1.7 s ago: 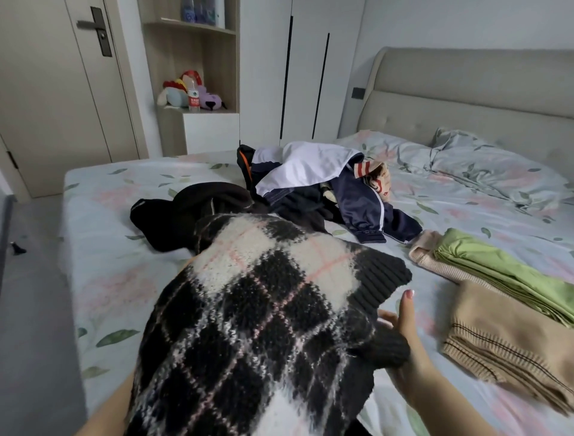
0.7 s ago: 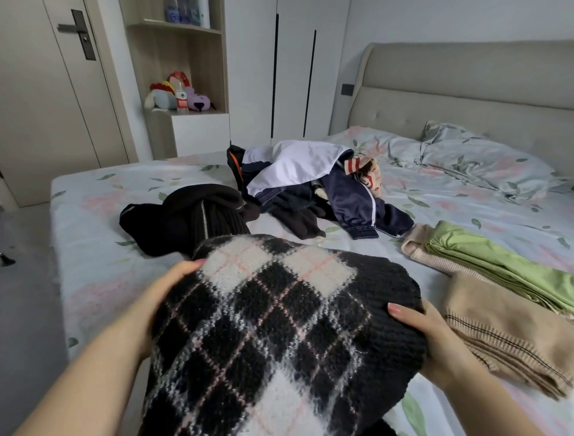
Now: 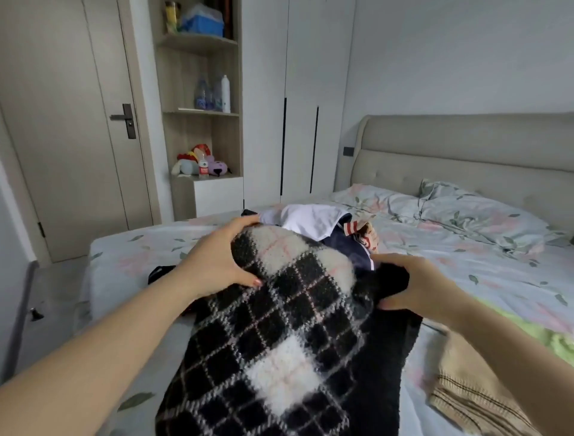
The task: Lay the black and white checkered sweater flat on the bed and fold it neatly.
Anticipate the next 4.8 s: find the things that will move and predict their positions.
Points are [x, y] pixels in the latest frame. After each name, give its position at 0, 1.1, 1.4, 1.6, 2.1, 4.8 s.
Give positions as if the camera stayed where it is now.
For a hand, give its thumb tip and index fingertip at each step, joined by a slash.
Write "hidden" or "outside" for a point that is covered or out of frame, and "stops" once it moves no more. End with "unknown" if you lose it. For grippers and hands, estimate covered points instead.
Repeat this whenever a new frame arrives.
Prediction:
black and white checkered sweater: [291, 333] [323, 393] [314, 394] [309, 381] [308, 395] [305, 399]
left hand: [265, 282]/[264, 214] [281, 375]/[273, 354] [279, 364]/[280, 353] [264, 357]/[258, 341] [270, 368]/[268, 346] unknown
right hand: [376, 306]/[365, 253] [340, 384]/[331, 357] [339, 375]/[327, 346] [354, 367]/[344, 338] [342, 370]/[338, 341] [370, 384]/[368, 396]

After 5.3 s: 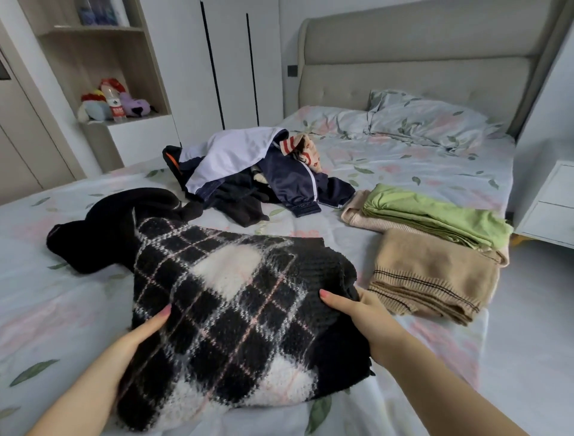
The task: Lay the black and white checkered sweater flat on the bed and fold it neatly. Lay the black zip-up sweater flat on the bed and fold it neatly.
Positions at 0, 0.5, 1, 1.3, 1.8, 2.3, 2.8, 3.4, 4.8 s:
black and white checkered sweater: [242, 319] [387, 211] [424, 222] [424, 220] [417, 202] stops
black zip-up sweater: [112, 227] [112, 227] [112, 227] [112, 227] [112, 227] [112, 227] [112, 227] [130, 228] [149, 332]
right hand: [319, 298]/[317, 294] [499, 213]/[489, 209] [475, 230]/[480, 235] [482, 224]/[488, 241] [404, 262]/[417, 295] [332, 293]/[352, 316] [308, 300]/[329, 323] [303, 311]/[323, 332] [247, 374]/[241, 331]

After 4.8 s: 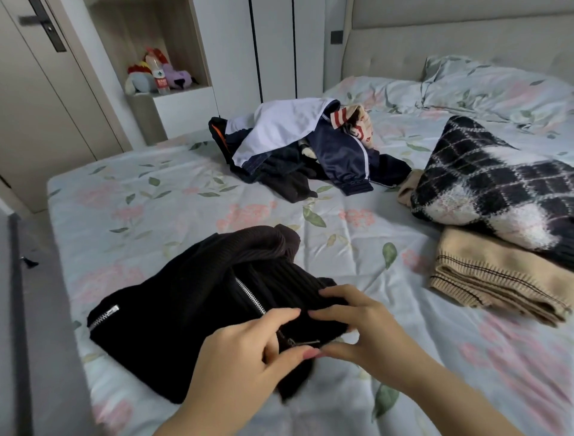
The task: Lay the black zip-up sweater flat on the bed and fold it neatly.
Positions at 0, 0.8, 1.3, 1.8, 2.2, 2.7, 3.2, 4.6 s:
black zip-up sweater: [211, 301] [230, 317] [222, 285] [240, 312] [228, 296] [212, 302] [248, 321] hidden
left hand: [310, 347]/[302, 317] [233, 260]/[206, 257] [130, 231]/[131, 255] [198, 269]/[183, 257] [276, 364]/[297, 295] [297, 291]/[262, 308] [280, 316]/[273, 272] unknown
right hand: [313, 351]/[304, 308] [305, 311]/[303, 307] [371, 262]/[365, 256] [366, 278]/[371, 267] [366, 280]/[358, 269] [310, 361]/[302, 283] [352, 272]/[334, 274] [335, 97]/[294, 26]

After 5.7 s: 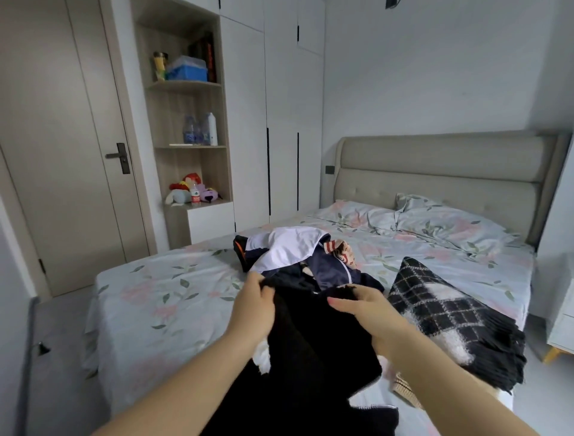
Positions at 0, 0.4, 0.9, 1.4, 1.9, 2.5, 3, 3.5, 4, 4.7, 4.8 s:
black zip-up sweater: [305, 364] [290, 321] [285, 308] [288, 349] [303, 429] [282, 415] outside outside outside outside outside
left hand: [267, 281]/[270, 285] [197, 257]/[178, 249] [120, 189]/[114, 196] [161, 246]/[151, 254] [220, 340]/[214, 352] [236, 366]/[231, 380] [289, 430]/[283, 418] outside outside outside outside
right hand: [327, 302]/[324, 301] [427, 250]/[422, 245] [493, 210]/[478, 203] [465, 279]/[457, 281] [377, 329]/[376, 334] [287, 347]/[289, 357] [342, 412]/[335, 406] [356, 427]/[355, 413] outside outside [364, 427]/[363, 423]

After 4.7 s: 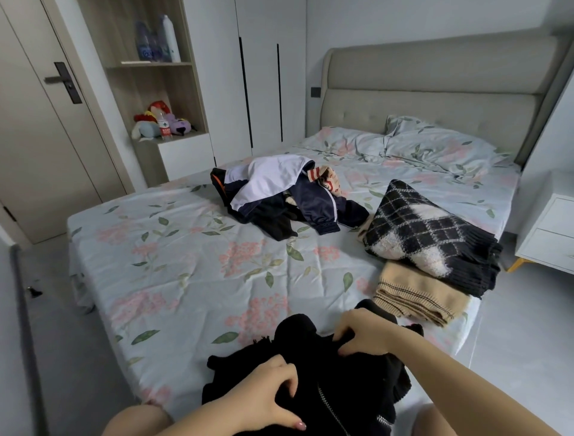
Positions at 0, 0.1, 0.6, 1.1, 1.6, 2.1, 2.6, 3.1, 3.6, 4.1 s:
black zip-up sweater: [323, 378] [325, 377] [286, 325] [261, 291] [233, 286] [260, 261] [258, 190] [251, 215] [238, 218] [230, 247]
left hand: [308, 425]/[293, 392] [301, 412]/[296, 373] [214, 263]/[210, 272] [179, 145]/[196, 166] [218, 137]/[237, 157] [233, 160]/[235, 173] outside/[285, 15] outside/[260, 34] [218, 3]/[224, 37] [133, 108]/[137, 96]
right hand: [339, 351]/[336, 345] [343, 338]/[343, 334] [372, 215]/[371, 222] [355, 174]/[341, 195] [258, 198]/[239, 229] [306, 105]/[302, 79] outside outside [281, 199]/[274, 207] [344, 275]/[346, 273]

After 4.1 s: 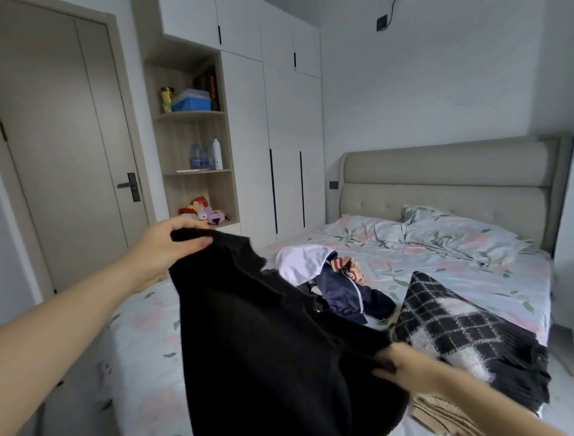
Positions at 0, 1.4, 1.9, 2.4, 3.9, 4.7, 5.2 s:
black zip-up sweater: [274, 351] [309, 290] [305, 289] [321, 210] [297, 353] outside outside
left hand: [211, 240]/[213, 231] [178, 217]/[189, 198] [188, 201]/[196, 201] [137, 29]/[133, 27] [258, 315]/[250, 318] outside unknown
right hand: [376, 379]/[378, 377] [424, 126]/[420, 132] [428, 170]/[415, 158] outside [330, 307]/[340, 308] [355, 403]/[373, 396] outside

